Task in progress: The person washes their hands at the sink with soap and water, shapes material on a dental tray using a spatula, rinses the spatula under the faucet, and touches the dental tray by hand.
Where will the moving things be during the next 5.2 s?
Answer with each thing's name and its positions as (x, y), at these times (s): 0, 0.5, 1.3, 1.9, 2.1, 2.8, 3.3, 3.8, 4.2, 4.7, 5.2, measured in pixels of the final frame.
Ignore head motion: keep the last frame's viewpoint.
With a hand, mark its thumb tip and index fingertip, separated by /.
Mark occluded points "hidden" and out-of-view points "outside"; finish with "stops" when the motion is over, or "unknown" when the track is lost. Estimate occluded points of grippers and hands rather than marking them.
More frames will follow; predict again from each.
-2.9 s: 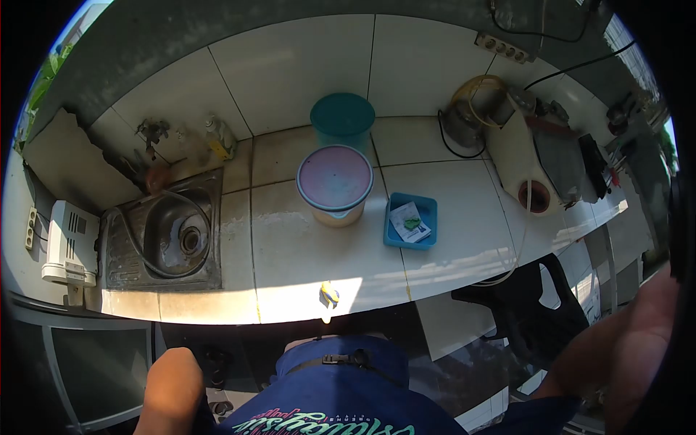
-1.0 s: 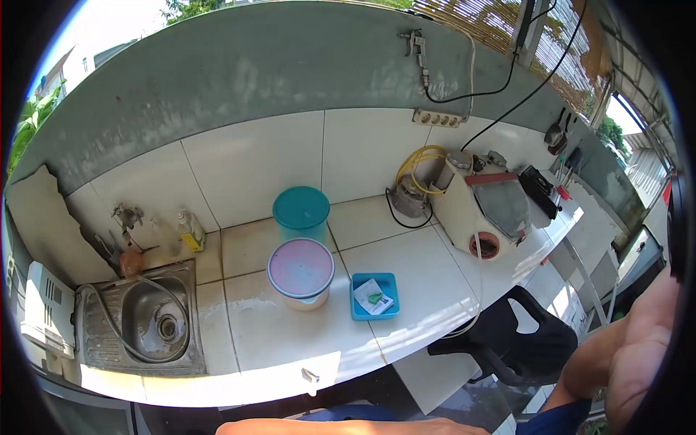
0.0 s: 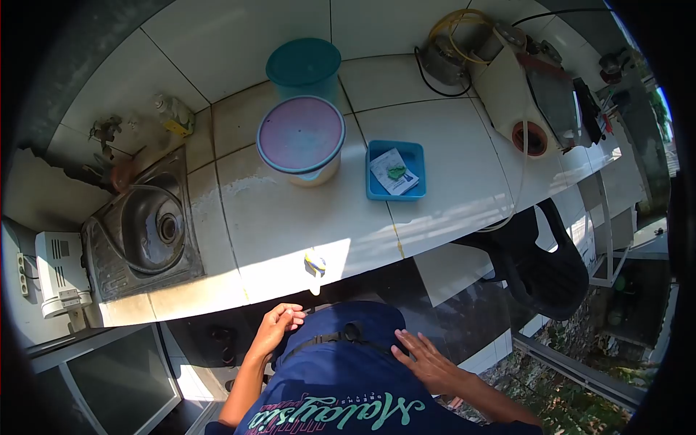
left hand: (292, 310)/(301, 310) (288, 329)/(298, 323) (432, 410)/(416, 407) (419, 400)/(406, 394) (373, 360)/(363, 369) (315, 289)/(318, 289) (314, 291)/(316, 287) (310, 292)/(314, 289) stops
right hand: (411, 371)/(391, 346) (380, 362)/(361, 359) (379, 368)/(359, 348) (382, 373)/(357, 347) (382, 369)/(360, 359) (379, 375)/(359, 363) (378, 375)/(358, 364) (379, 378)/(362, 363) (379, 374)/(362, 362) stops

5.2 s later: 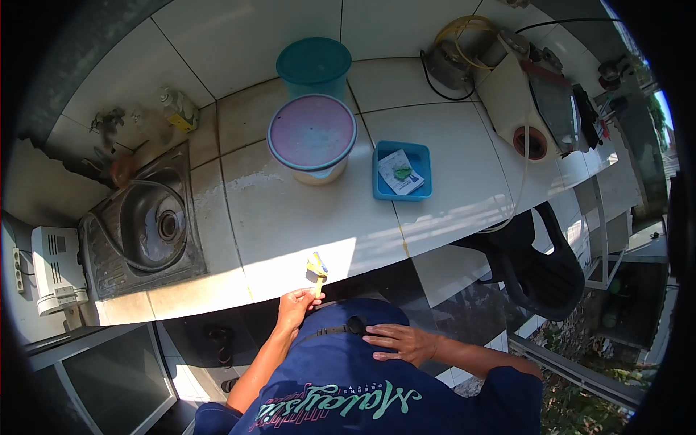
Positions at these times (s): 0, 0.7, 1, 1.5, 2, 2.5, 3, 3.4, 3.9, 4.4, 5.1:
left hand: (314, 291)/(319, 293) (314, 291)/(319, 292) (314, 291)/(318, 290) (314, 292)/(317, 289) (313, 291)/(317, 289) (312, 291)/(316, 291) (312, 291)/(316, 289) (314, 290)/(318, 289) (316, 287)/(319, 287) (248, 267)/(254, 265) (109, 159)/(105, 157)
right hand: (390, 368)/(371, 356) (392, 365)/(372, 356) (389, 370)/(372, 356) (390, 368)/(372, 357) (391, 366)/(374, 355) (389, 372)/(374, 357) (391, 368)/(375, 355) (390, 365)/(373, 357) (391, 361)/(372, 354) (367, 354)/(350, 346) (314, 373)/(316, 350)

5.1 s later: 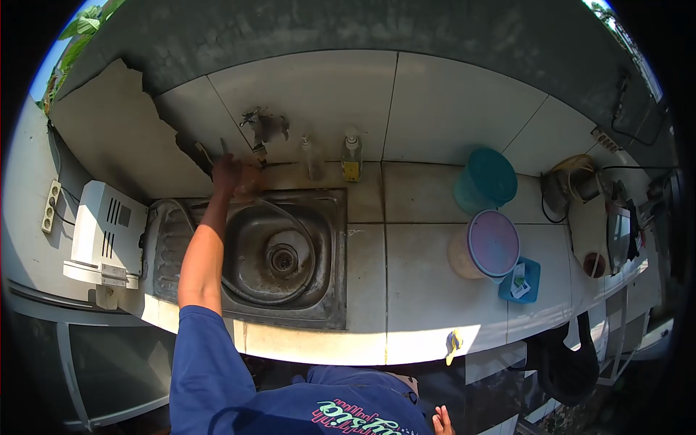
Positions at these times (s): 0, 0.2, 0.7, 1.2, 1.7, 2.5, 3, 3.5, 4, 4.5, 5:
yellow dental tray with blue impression material: (454, 344) (454, 344) (454, 344) (454, 344) (454, 344) (451, 344) (452, 341) (470, 357) (472, 366) (469, 372) (468, 375)
light blue plastic spatula: (224, 148) (224, 148) (223, 147) (198, 165) (413, 328) (487, 374) (502, 364) (547, 369) (549, 372) (538, 377) (534, 380)
left hand: (237, 161)/(230, 156) (234, 160)/(225, 151) (232, 156)/(224, 143) (187, 171)/(186, 160) (398, 327)/(404, 317) (452, 354)/(446, 355) (438, 345)/(435, 352) (455, 351)/(447, 361) (453, 367)/(448, 370) (449, 371)/(443, 377) (449, 375)/(442, 380)
right hand: (430, 426)/(436, 407) (437, 434)/(459, 416) (439, 409)/(447, 399) (446, 391)/(449, 382) (415, 346)/(414, 329) (482, 385)/(485, 379) (498, 375)/(500, 368) (543, 372)/(546, 361) (550, 375)/(548, 367) (542, 381)/(539, 373) (540, 383)/(537, 374)

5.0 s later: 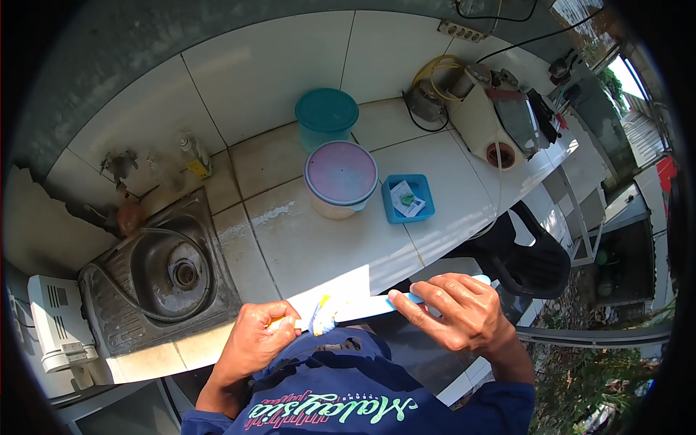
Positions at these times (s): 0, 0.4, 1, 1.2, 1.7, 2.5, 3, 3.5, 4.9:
yellow dental tray with blue impression material: (323, 316) (323, 321) (321, 327) (324, 330) (325, 335) (325, 333) (329, 333) (329, 332) (334, 298)
light blue plastic spatula: (398, 301) (390, 300) (384, 306) (382, 307) (380, 309) (382, 309) (385, 302) (388, 305) (383, 299)
left hand: (291, 321)/(296, 329) (291, 323)/(296, 332) (292, 331)/(295, 335) (293, 333)/(295, 337) (292, 336)/(296, 342) (292, 334)/(294, 344) (294, 333)/(296, 343) (295, 335)/(297, 344) (313, 318)/(318, 324)
right hand: (424, 302)/(400, 293) (428, 296)/(402, 282) (421, 296)/(396, 286) (419, 297)/(386, 288) (414, 299)/(390, 289) (414, 297)/(390, 289) (416, 292)/(393, 284) (415, 295)/(386, 290) (411, 314)/(389, 293)

